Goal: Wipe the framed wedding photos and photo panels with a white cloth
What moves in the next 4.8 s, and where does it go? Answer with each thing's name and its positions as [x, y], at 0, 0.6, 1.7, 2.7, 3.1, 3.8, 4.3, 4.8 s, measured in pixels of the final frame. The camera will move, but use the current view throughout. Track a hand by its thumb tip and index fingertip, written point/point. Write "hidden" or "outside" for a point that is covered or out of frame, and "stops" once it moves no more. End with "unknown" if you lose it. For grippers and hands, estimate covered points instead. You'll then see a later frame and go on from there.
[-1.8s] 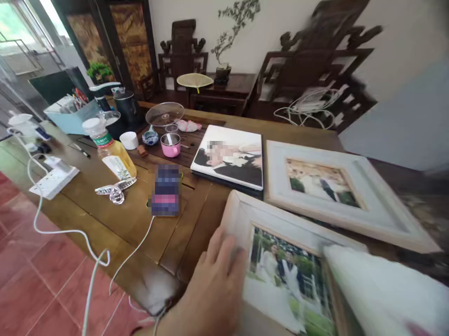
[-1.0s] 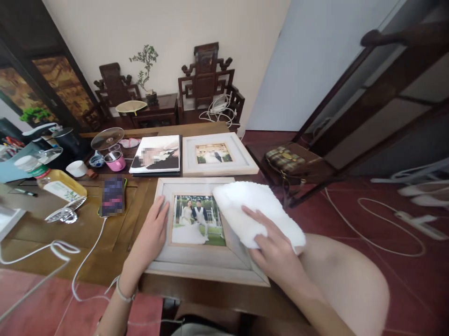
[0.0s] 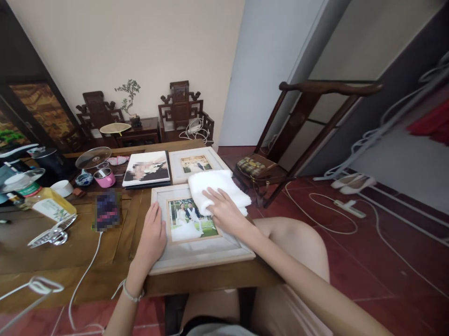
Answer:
white folded cloth: [217, 192] [227, 218] [225, 240] [225, 244] [211, 207] [216, 230] [212, 194] [218, 240]
left hand: [163, 220]/[164, 205] [158, 221]/[165, 207] [158, 222]/[164, 205] [155, 225]/[164, 210] [156, 225]/[164, 208] [160, 220]/[167, 203] [167, 218]/[168, 205] [167, 218]/[168, 204]
right hand: [216, 213]/[206, 212] [223, 244]/[212, 242] [232, 276]/[212, 276] [242, 290]/[213, 281] [226, 229]/[202, 229] [235, 253]/[207, 262] [219, 215]/[202, 215] [240, 266]/[206, 272]

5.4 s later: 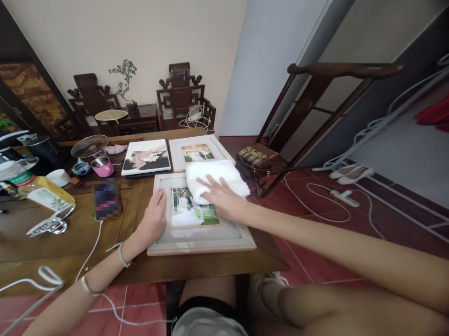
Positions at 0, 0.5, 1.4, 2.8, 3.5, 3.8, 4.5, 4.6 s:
white folded cloth: [215, 181] [209, 227] [212, 221] [203, 185] [194, 199] [193, 191] [226, 187] [219, 173]
right hand: [224, 202]/[203, 201] [231, 249]/[204, 255] [223, 238]/[206, 246] [210, 208]/[188, 199] [200, 219]/[175, 215] [197, 213]/[177, 208] [242, 202]/[228, 205] [236, 188]/[222, 187]

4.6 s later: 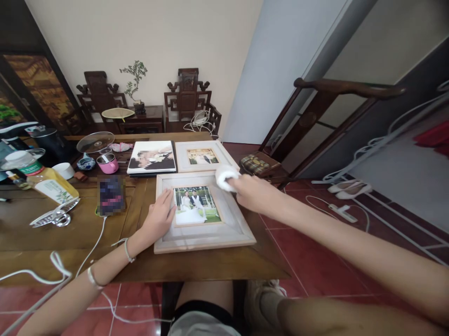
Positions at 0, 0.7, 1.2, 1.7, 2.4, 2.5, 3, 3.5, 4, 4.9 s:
white folded cloth: [227, 177] [197, 176] [219, 173] [222, 196] [219, 178] [219, 183] [219, 218] [213, 192] [208, 204] [206, 218]
left hand: [174, 207]/[175, 192] [170, 205]/[176, 193] [173, 205]/[175, 194] [172, 204]/[174, 193] [170, 205]/[174, 194] [170, 204]/[175, 193] [169, 205]/[174, 193] [169, 204]/[174, 192] [166, 206]/[173, 193] [164, 208]/[172, 194]
right hand: [244, 193]/[229, 191] [205, 192]/[193, 195] [222, 187]/[212, 183] [223, 226]/[216, 220] [215, 200]/[208, 193] [215, 207]/[208, 201] [215, 242]/[201, 233] [222, 214]/[201, 212] [214, 228]/[195, 226] [211, 242]/[189, 238]

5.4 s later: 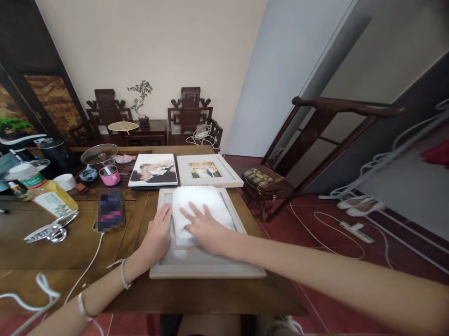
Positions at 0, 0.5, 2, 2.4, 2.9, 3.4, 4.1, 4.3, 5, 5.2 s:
white folded cloth: [201, 213] [216, 213] [184, 179] [208, 194] [241, 178] [241, 235] [224, 205] [222, 232] [228, 205] [240, 237]
left hand: [164, 226]/[174, 208] [165, 225]/[175, 209] [180, 229]/[181, 213] [179, 227]/[179, 210] [177, 222]/[179, 210] stops
right hand: [204, 237]/[187, 231] [220, 235]/[197, 232] [186, 200]/[177, 202] [211, 208]/[203, 211] [245, 194]/[228, 190] [241, 257]/[232, 263] [230, 227]/[211, 225] [231, 251]/[210, 252] [235, 228]/[217, 224] [252, 272]/[227, 265]

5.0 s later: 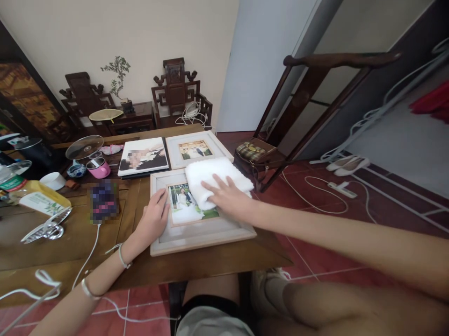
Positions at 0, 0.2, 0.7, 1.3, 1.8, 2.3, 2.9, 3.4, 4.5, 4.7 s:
white folded cloth: [216, 181] [227, 209] [212, 178] [217, 235] [212, 172] [204, 235] [203, 174] [198, 227] [221, 208] [206, 162]
right hand: [224, 202]/[207, 201] [239, 239]/[217, 237] [216, 197]/[203, 199] [231, 263]/[210, 264] [217, 191]/[196, 186] [217, 252]/[195, 261] [206, 192]/[191, 193] [209, 240]/[193, 253] [228, 223]/[216, 230] [217, 176]/[207, 168]

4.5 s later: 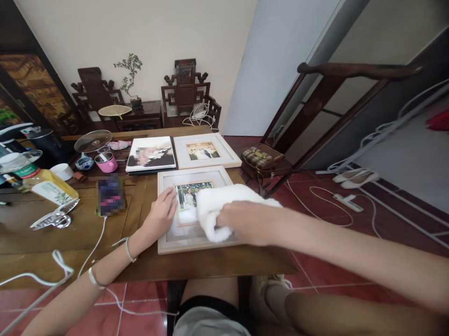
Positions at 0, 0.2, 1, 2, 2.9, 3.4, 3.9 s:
white folded cloth: [230, 209] [217, 162] [200, 174] [225, 176] [219, 169] [224, 221] [216, 172]
right hand: [237, 224]/[224, 230] [228, 177]/[217, 168] [208, 185]/[199, 189] [232, 196]/[217, 193] [226, 183]/[208, 180] [237, 242]/[215, 242] [222, 190]/[204, 190]

